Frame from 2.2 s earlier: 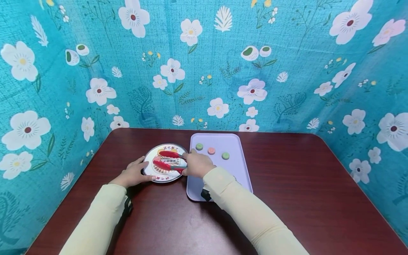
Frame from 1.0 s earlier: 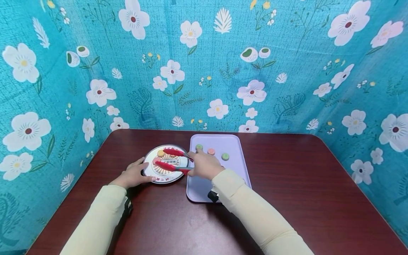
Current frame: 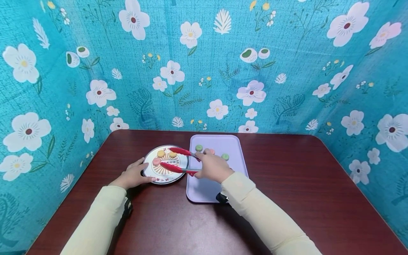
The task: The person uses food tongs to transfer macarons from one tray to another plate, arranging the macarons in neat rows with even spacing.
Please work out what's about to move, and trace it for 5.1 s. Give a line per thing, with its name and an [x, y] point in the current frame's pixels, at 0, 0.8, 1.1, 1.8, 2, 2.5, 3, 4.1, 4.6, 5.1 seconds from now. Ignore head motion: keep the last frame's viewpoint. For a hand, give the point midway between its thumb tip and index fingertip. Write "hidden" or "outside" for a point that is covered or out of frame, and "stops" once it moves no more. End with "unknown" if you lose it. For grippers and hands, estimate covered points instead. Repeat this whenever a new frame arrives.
red-tipped metal food tongs: [186, 162] [194, 162] [197, 162] [203, 162] [204, 162] [209, 162] [213, 161] [220, 160] [223, 158] [225, 158]
right hand: [198, 165] [204, 165] [208, 166] [213, 165] [215, 166] [220, 167] [225, 167] [232, 166] [235, 164] [236, 164]

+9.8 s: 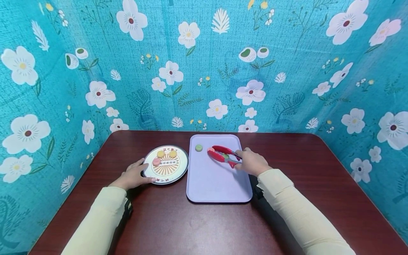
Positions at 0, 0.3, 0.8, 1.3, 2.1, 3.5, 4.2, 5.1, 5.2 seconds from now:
red-tipped metal food tongs: [228, 157] [228, 157] [227, 156] [226, 157] [224, 158] [217, 158] [212, 158] [207, 159] [206, 159]
pink macaron: [211, 150] [211, 149] [211, 148] [209, 148] [207, 149] [199, 148] [194, 150] [188, 150] [187, 151]
right hand: [239, 161] [239, 160] [239, 159] [238, 160] [236, 162] [228, 163] [224, 163] [218, 164] [218, 164]

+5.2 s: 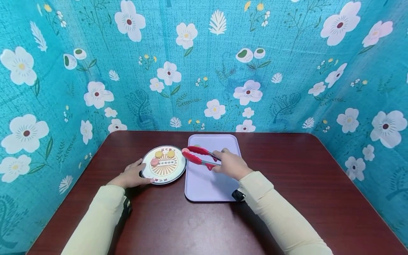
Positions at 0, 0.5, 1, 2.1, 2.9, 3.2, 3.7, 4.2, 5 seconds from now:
red-tipped metal food tongs: [204, 159] [200, 159] [197, 160] [192, 159] [189, 162] [188, 163] [186, 165] stops
pink macaron: [186, 150] [182, 152] [178, 152] [174, 152] [171, 156] [171, 157] [169, 160] stops
right hand: [215, 163] [212, 164] [209, 165] [204, 164] [201, 166] [200, 168] [198, 170] stops

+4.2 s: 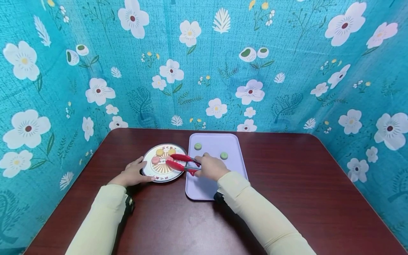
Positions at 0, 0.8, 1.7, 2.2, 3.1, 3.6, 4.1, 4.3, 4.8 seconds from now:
red-tipped metal food tongs: [186, 164] [186, 164] [186, 164] [187, 164] [189, 163] [192, 162] [195, 160] [198, 159] [203, 158]
right hand: [198, 168] [197, 167] [198, 167] [199, 168] [200, 166] [204, 166] [208, 164] [210, 164] [215, 163]

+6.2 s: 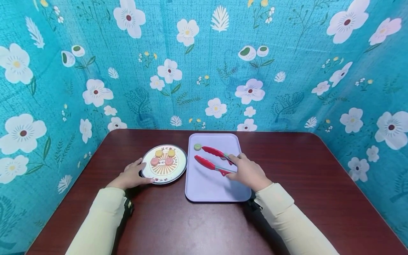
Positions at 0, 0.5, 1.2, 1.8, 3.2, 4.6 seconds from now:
red-tipped metal food tongs: [218, 161] [223, 163] [229, 166] [235, 165] [240, 164] [240, 164]
right hand: [230, 167] [235, 169] [242, 171] [248, 170] [253, 170] [254, 171]

